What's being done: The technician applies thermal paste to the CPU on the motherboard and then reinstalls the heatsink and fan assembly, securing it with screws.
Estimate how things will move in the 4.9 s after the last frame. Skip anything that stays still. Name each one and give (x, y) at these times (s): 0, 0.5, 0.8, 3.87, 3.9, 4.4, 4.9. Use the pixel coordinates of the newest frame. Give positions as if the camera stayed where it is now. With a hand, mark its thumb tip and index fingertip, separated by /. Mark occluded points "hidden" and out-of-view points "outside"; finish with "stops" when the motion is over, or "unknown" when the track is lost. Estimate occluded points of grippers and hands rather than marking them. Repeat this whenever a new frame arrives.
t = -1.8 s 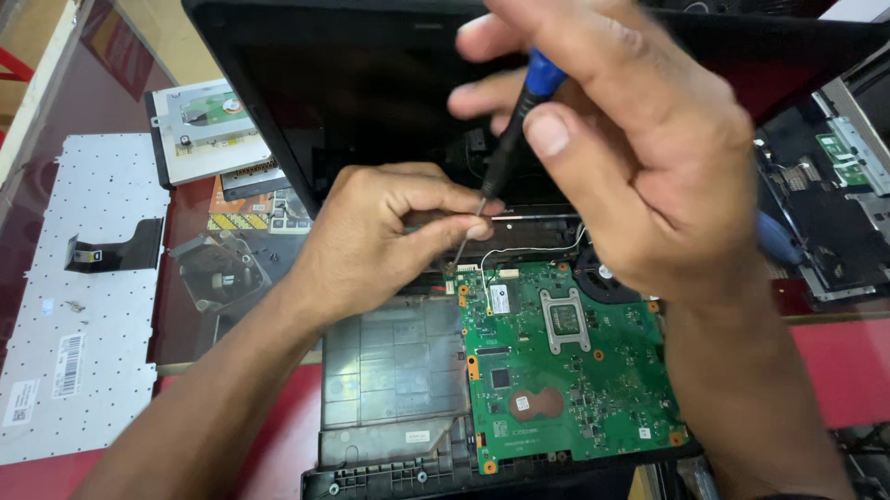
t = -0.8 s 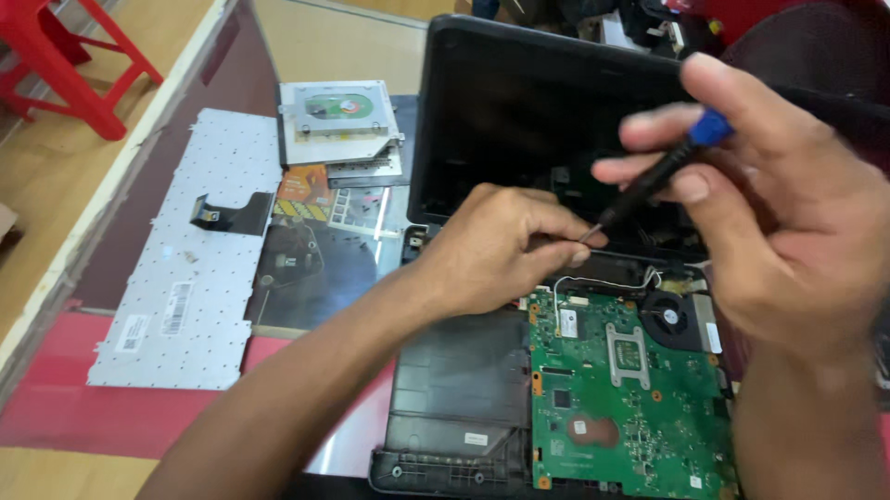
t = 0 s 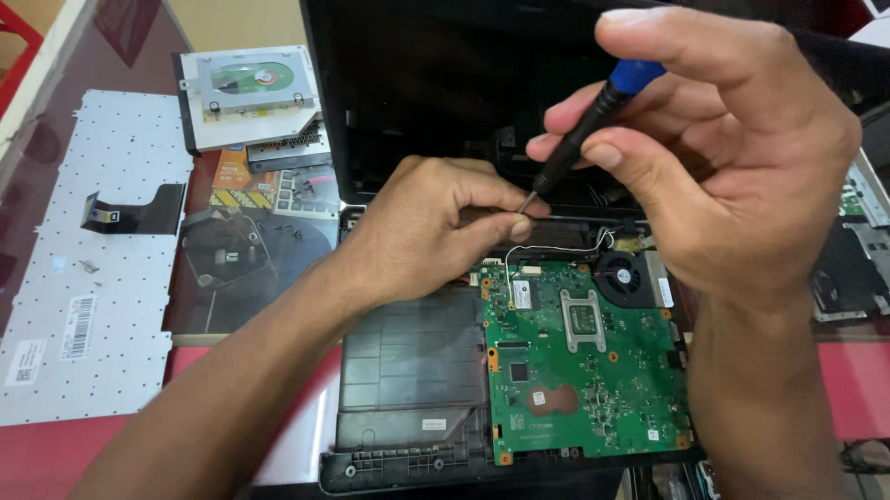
black screwdriver with blue cap: (572, 144) (566, 146) (564, 143) (788, 335) (782, 335) (751, 337) (747, 333)
right hand: (576, 121)/(625, 43) (582, 113)/(619, 44) (580, 114)/(605, 42) (795, 374)/(797, 348) (786, 373)/(787, 347) (749, 356)/(758, 328) (744, 353)/(762, 334)

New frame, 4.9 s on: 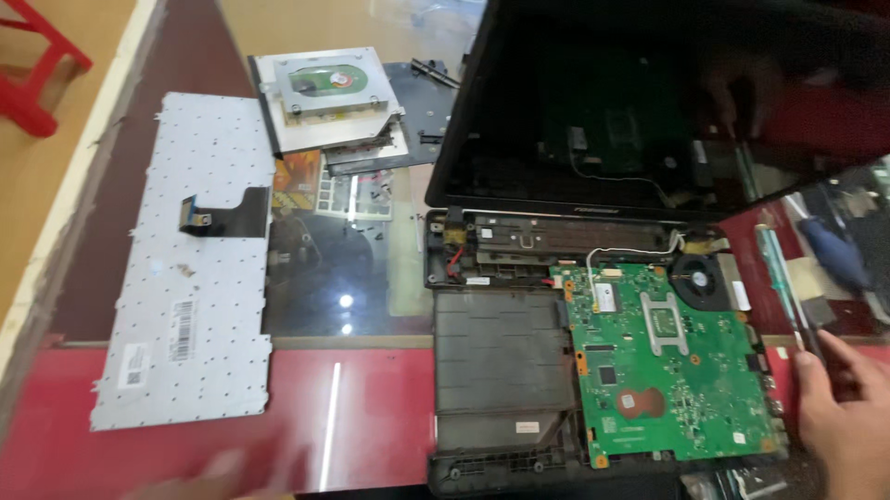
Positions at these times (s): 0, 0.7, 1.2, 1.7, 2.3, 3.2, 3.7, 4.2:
black screwdriver with blue cap: (811, 340) hidden hidden hidden (810, 348) (846, 351) outside outside
small metal screw: (184, 269) (184, 269) hidden hidden hidden (482, 373) (559, 414) (653, 457)
left hand: (322, 498)/(334, 452) outside/(465, 451) (185, 309)/(178, 285) (158, 299)/(180, 279) (157, 274)/(160, 275) (443, 386)/(451, 374) (535, 416)/(540, 416) (634, 455)/(643, 455)

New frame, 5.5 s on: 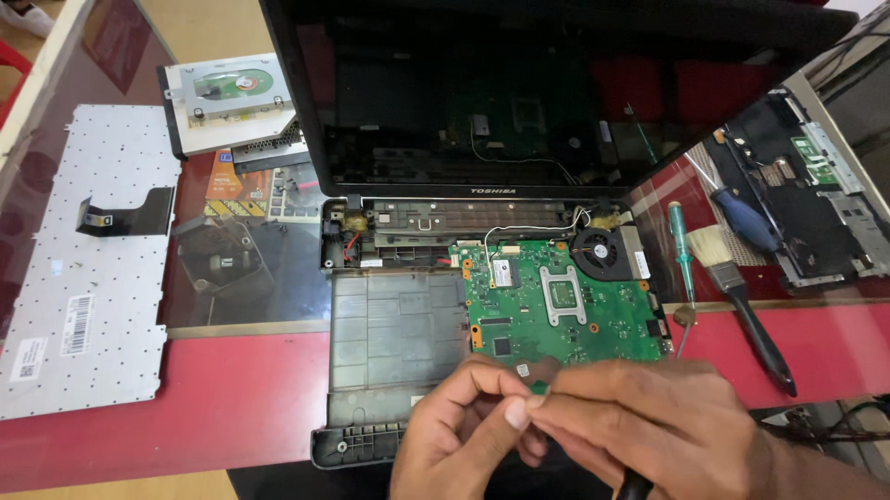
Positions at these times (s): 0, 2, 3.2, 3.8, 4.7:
black screwdriver with blue cap: (640, 472) hidden (697, 164) (636, 168) (651, 168)
small metal screw: (533, 400) (441, 252) stops
left hand: (525, 412)/(529, 410) (436, 260)/(440, 270) (436, 260)/(441, 268) (439, 262)/(443, 274) (432, 259)/(436, 270)

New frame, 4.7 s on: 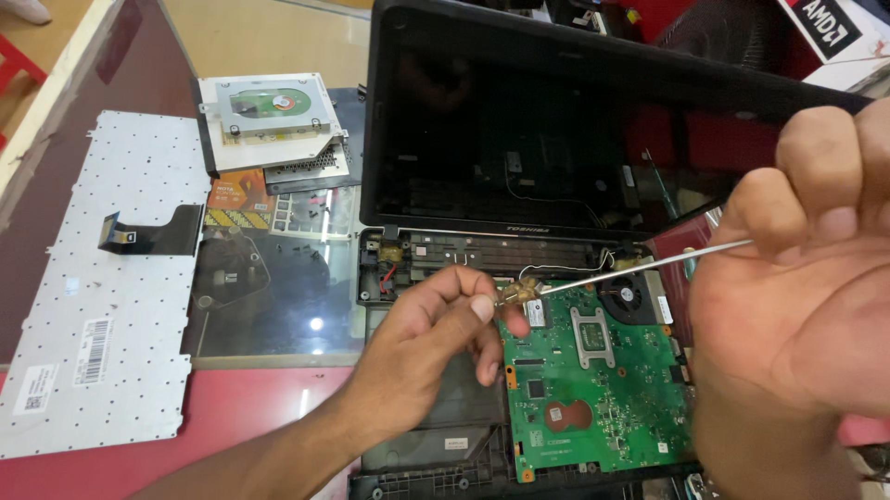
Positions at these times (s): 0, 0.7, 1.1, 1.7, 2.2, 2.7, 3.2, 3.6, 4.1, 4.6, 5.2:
black screwdriver with blue cap: (737, 244) (832, 232) (843, 260) (860, 273) (821, 276) (795, 287) (780, 308) (794, 315) (778, 315) (801, 319) (824, 327)
small metal screw: (498, 303) (499, 300) (497, 299) (498, 286) (503, 291) (500, 291) (520, 323) (518, 314) (514, 307) (515, 313) (524, 309)
left hand: (492, 309)/(495, 320) (494, 311)/(497, 317) (494, 316)/(484, 312) (489, 303)/(489, 292) (496, 309)/(497, 271) (495, 310)/(490, 287) (514, 335)/(513, 330) (503, 330)/(500, 307) (508, 321)/(511, 305) (516, 326)/(512, 307) (519, 322)/(522, 311)
right hand: outside outside outside outside outside/(882, 216) outside/(844, 231) (849, 320)/(766, 261) (840, 333)/(764, 276) (860, 333)/(784, 277) (877, 336)/(801, 283) (869, 338)/(800, 291)

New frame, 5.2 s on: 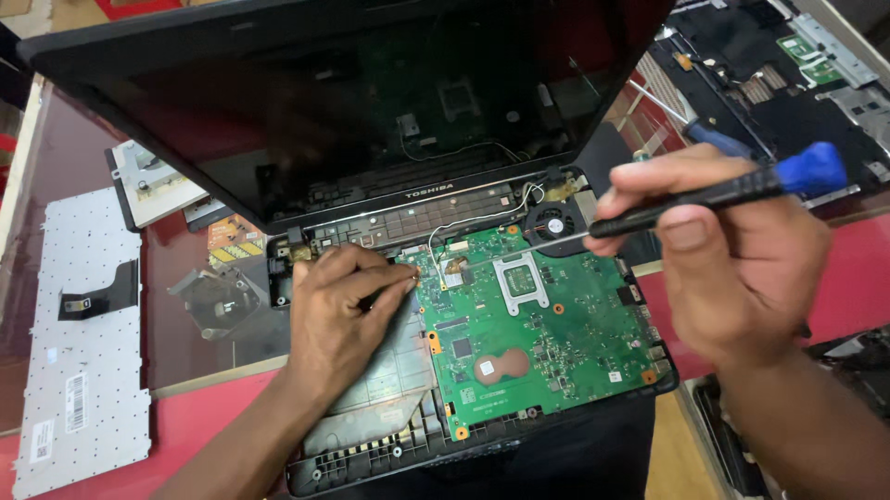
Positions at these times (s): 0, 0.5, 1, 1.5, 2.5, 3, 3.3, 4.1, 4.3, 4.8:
black screwdriver with blue cap: (647, 218) (598, 98) (415, 279) (404, 271) (430, 265) (435, 276) (438, 275) (495, 115) (440, 174) (388, 168)
small metal screw: (419, 275) (402, 272) (366, 275) (371, 281) hidden hidden hidden hidden hidden hidden
left hand: (416, 289)/(417, 278) (401, 284)/(400, 271) (376, 290)/(374, 272) (383, 290)/(377, 286) (369, 323)/(384, 311) (380, 325)/(389, 315) (376, 324)/(394, 297) (367, 331)/(391, 296) (377, 327)/(392, 297) (382, 327)/(396, 293)
right hand: (676, 220)/(631, 182) (559, 185)/(529, 189) (376, 291)/(357, 275) (366, 296)/(369, 285) (412, 292)/(420, 270) (435, 290)/(412, 278) (434, 287)/(409, 281) (471, 158)/(456, 171) (450, 113)/(491, 120) (388, 131)/(400, 146)

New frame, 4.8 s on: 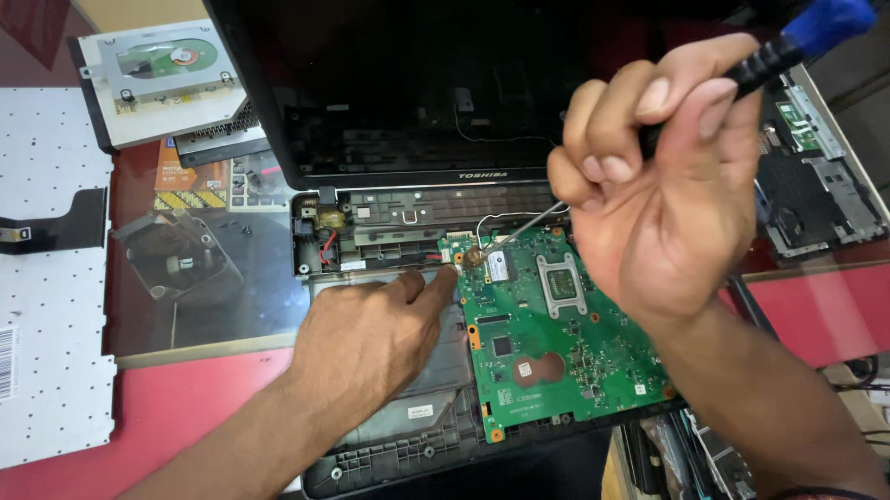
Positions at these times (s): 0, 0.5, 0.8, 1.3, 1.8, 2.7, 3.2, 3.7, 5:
black screwdriver with blue cap: (651, 140) (611, 140) (607, 142) (611, 142) (614, 147) (549, 151) (557, 143) (537, 166) (537, 182)
left hand: (424, 312)/(445, 277) (424, 314)/(450, 269) (420, 313)/(451, 269) (429, 314)/(457, 265) (424, 317)/(450, 271) (431, 317)/(449, 277) (470, 284)/(479, 254) (478, 278)/(481, 269) (479, 281)/(482, 269)
right hand: (716, 96)/(658, 117) (667, 103)/(617, 123) (662, 103)/(614, 127) (673, 100)/(616, 122) (732, 107)/(609, 112) (571, 120)/(572, 19) (572, 82)/outside (494, 106)/(518, 9) (544, 160)/(604, 99)

